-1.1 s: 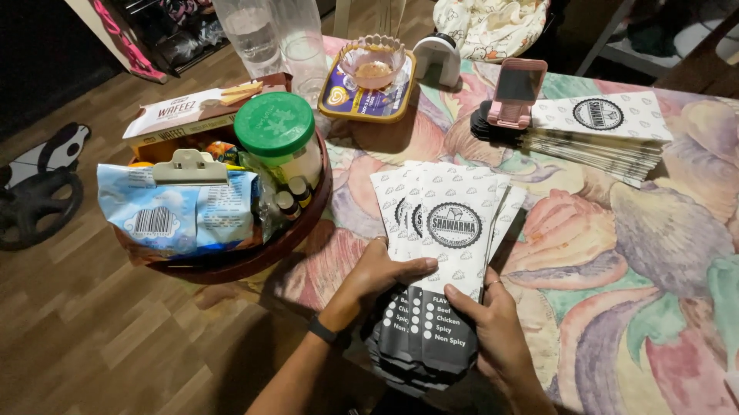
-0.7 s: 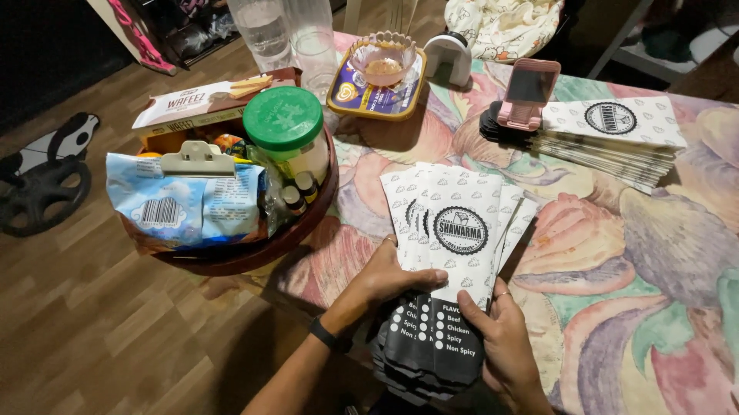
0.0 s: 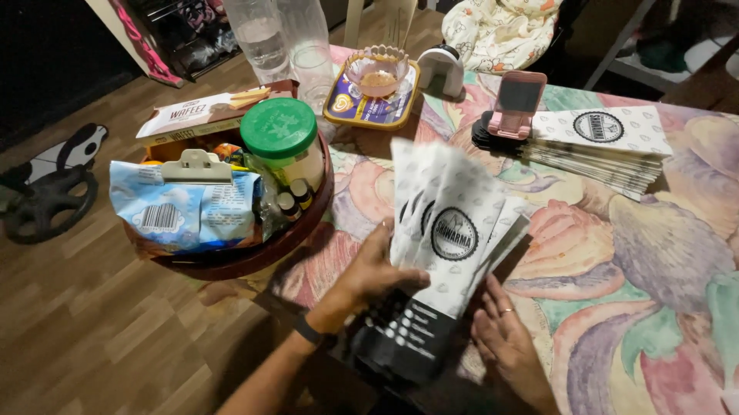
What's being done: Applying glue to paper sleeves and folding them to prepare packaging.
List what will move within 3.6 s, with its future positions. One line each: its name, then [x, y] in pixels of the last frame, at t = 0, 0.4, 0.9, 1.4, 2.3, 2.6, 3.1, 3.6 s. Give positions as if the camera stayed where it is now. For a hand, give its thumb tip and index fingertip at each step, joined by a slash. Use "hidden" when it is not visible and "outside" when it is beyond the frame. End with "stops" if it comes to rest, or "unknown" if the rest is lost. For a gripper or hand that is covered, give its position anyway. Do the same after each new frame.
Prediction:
stack of shawarma paper sleeves: [436, 263] [385, 202] [384, 226] [372, 221] [387, 234] [400, 236] [404, 245] [404, 245]
single shawarma paper sleeve: hidden hidden hidden hidden [464, 250] [516, 272] [573, 289] [576, 306]
left hand: [430, 273]/[417, 217] [385, 205]/[403, 188] [415, 264]/[374, 190] [397, 256]/[352, 189] [464, 294]/[451, 253] [508, 307]/[492, 271] [507, 359]/[516, 341] [550, 405]/[553, 397]
right hand: [480, 313]/[486, 274] [524, 320]/[519, 296] [512, 330]/[508, 307] [511, 332]/[508, 308] [513, 331]/[510, 308] [503, 353]/[498, 331] [567, 384]/[560, 370] outside/[572, 405]

